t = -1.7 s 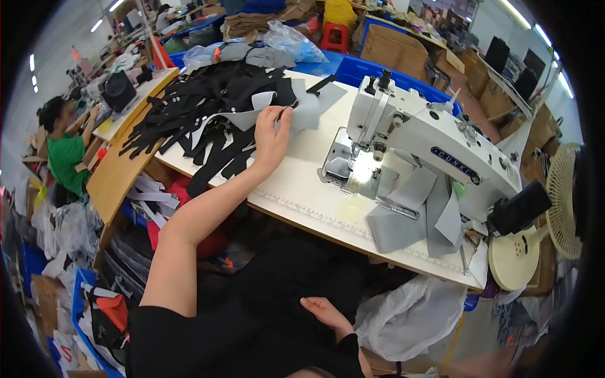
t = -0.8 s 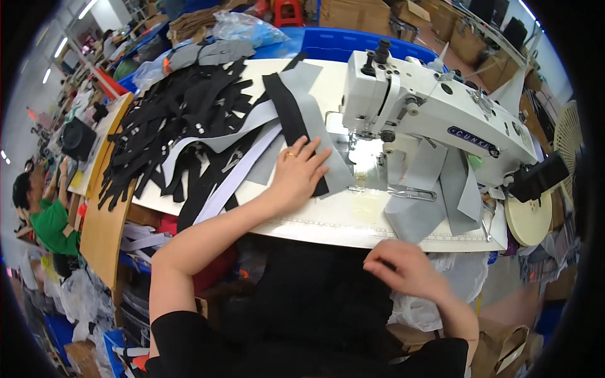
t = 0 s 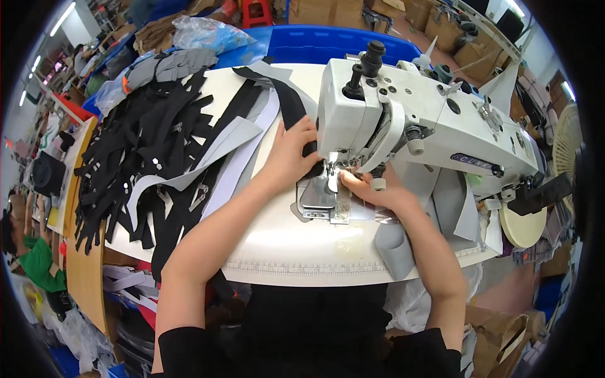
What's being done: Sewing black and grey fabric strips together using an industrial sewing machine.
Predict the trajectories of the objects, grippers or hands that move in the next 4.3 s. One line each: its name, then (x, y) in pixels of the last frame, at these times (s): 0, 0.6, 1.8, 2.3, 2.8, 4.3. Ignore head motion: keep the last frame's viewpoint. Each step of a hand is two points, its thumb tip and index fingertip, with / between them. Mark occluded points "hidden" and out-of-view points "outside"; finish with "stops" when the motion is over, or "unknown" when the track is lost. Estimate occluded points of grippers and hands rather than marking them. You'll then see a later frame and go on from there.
black zipper strip with grey fabric backing: (297, 113) (303, 112) (305, 158) (304, 126) (309, 121) (319, 175)
left hand: (316, 153)/(321, 135) (309, 152)/(314, 142) (312, 163)/(306, 159) (303, 164)/(307, 158) (317, 164)/(317, 155) (313, 149)/(316, 144)
right hand: (343, 177)/(354, 167) (351, 173)/(357, 161) (346, 214)/(346, 194) (348, 204)/(344, 190) (348, 203)/(348, 192) (351, 196)/(350, 188)

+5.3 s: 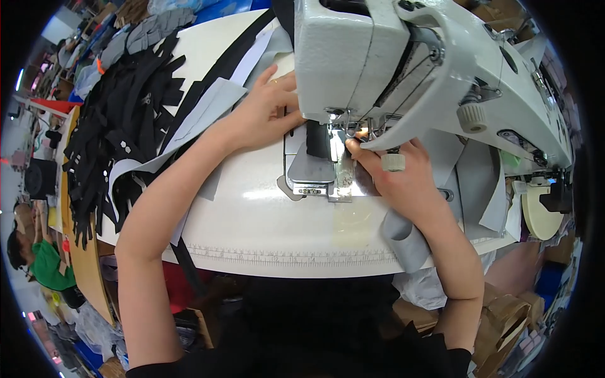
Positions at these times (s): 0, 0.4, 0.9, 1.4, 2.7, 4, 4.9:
black zipper strip with grey fabric backing: (320, 138) (321, 153) (333, 160) (332, 169) (331, 143) (327, 166) (326, 148)
left hand: (302, 117)/(309, 115) (305, 144)/(306, 132) (315, 181)/(327, 154) (313, 201)/(331, 167) (303, 133)/(306, 121) (301, 178)/(316, 166) (313, 110)/(325, 101)
right hand: (366, 163)/(353, 151) (357, 189)/(345, 177) (351, 193)/(356, 176) (354, 199)/(362, 188) (347, 189)/(347, 178) (340, 213)/(348, 186) (349, 178)/(345, 173)

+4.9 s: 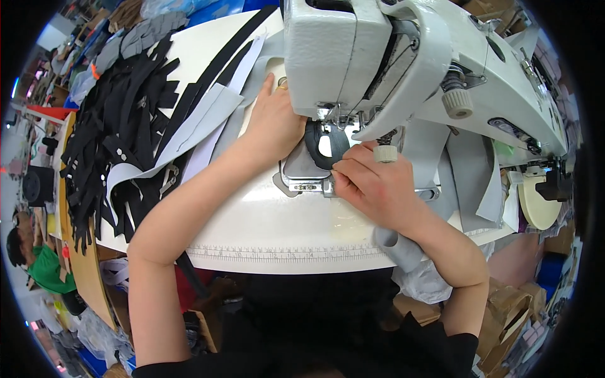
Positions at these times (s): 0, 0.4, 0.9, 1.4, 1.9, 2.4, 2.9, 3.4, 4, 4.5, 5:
black zipper strip with grey fabric backing: (321, 145) (324, 156) (328, 141) (326, 156) (332, 150) (323, 154) (314, 143) (321, 152) (317, 121) (324, 91) (322, 100)
left hand: (307, 108)/(319, 99) (307, 121)/(317, 103) (311, 93)/(315, 76) (307, 135)/(312, 102) (311, 180)/(313, 161) (289, 112)/(300, 106) (308, 95)/(323, 75) (304, 152)/(309, 145) (314, 161)/(315, 151) (331, 148)/(332, 141) (335, 188)/(334, 157)
right hand: (345, 173)/(341, 169) (342, 202)/(346, 195) (343, 174)/(349, 173) (354, 203)/(359, 195) (349, 201)/(343, 183) (352, 199)/(344, 190) (344, 177)/(339, 167) (342, 188)/(340, 179) (346, 196)/(345, 190) (359, 174)/(355, 167) (344, 184)/(342, 175)

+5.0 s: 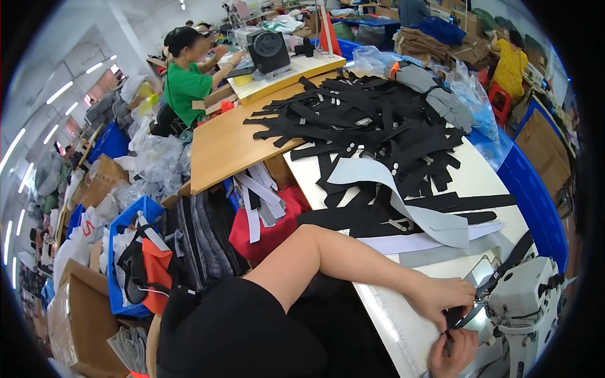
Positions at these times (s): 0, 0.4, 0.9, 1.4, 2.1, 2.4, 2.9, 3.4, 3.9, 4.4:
black zipper strip with grey fabric backing: (487, 288) (486, 287) (486, 288) (487, 286) (488, 286) (486, 287) (485, 287) (483, 288) (469, 296) (463, 305)
left hand: (438, 330)/(458, 317) (451, 321)/(456, 313) (450, 326)/(457, 324) (449, 328)/(455, 324) (448, 329)/(452, 331) (442, 340)/(443, 336) (472, 294)/(469, 289) (476, 241)/(477, 237) (448, 289)/(455, 291) (446, 307)/(455, 308)
right hand: (446, 333)/(452, 329) (448, 335)/(454, 329) (447, 334)/(453, 331) (446, 335)/(453, 331) (446, 333)/(451, 327) (439, 343)/(443, 337) (441, 339)/(453, 333) (443, 336)/(454, 332) (438, 340)/(448, 333) (435, 342)/(445, 335)

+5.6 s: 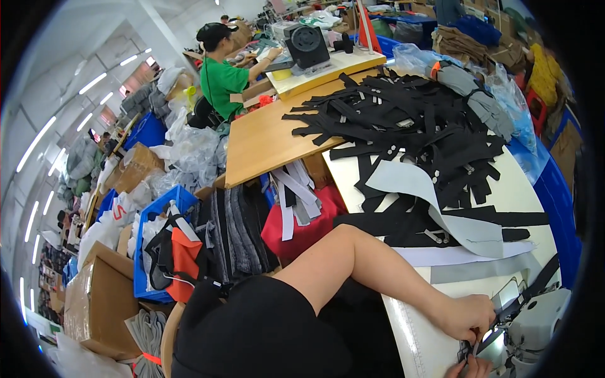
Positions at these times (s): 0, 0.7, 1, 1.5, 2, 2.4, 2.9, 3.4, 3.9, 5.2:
black zipper strip with grey fabric backing: (509, 310) (508, 310) (504, 315) (505, 315) (506, 320) (483, 328) (482, 329) (506, 318) (508, 322) (484, 332)
left hand: (468, 345)/(469, 343) (468, 346)/(466, 341) (485, 326)/(495, 313) (494, 317)/(501, 312) (496, 321)/(503, 317) (493, 308)/(502, 303) (496, 305)/(497, 302) (488, 330)/(494, 322) (459, 335)/(473, 338) (464, 336)/(473, 336)
right hand: (466, 357)/(471, 356) (466, 356)/(471, 356) (466, 355)/(475, 352) (466, 356)/(474, 353) (466, 363)/(473, 357) (459, 358)/(466, 354) (457, 361)/(463, 358) (460, 367)/(467, 363) (462, 364)/(469, 360) (449, 365)/(458, 359)

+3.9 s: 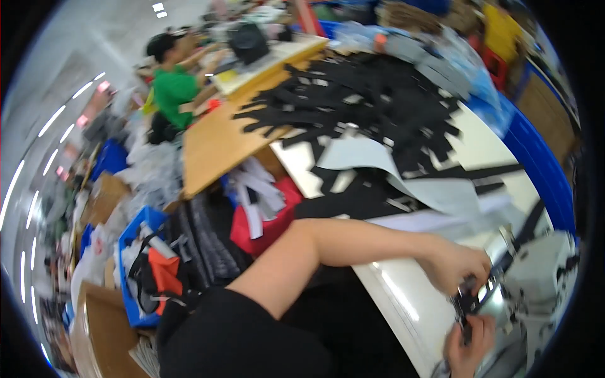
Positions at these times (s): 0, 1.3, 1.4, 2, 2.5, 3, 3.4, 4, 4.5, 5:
black zipper strip with grey fabric backing: (499, 266) (475, 284) (475, 283) (477, 281) (478, 282) (475, 282) (475, 283) (471, 284) (472, 285) (471, 289)
left hand: (450, 293)/(465, 292) (455, 292)/(464, 290) (456, 291)/(465, 288) (457, 287)/(465, 285) (462, 288)/(466, 284) (454, 282)/(464, 281) (456, 280)/(464, 283) (474, 258)/(485, 257) (477, 259)/(482, 263) (460, 273)/(468, 272)
right hand: (464, 320)/(470, 313) (449, 324)/(456, 317) (450, 324)/(457, 316) (454, 322)/(460, 315) (454, 328)/(459, 318) (466, 313)/(473, 304) (460, 315)/(472, 305) (458, 310)/(465, 304) (459, 313)/(467, 313) (453, 315)/(465, 319)

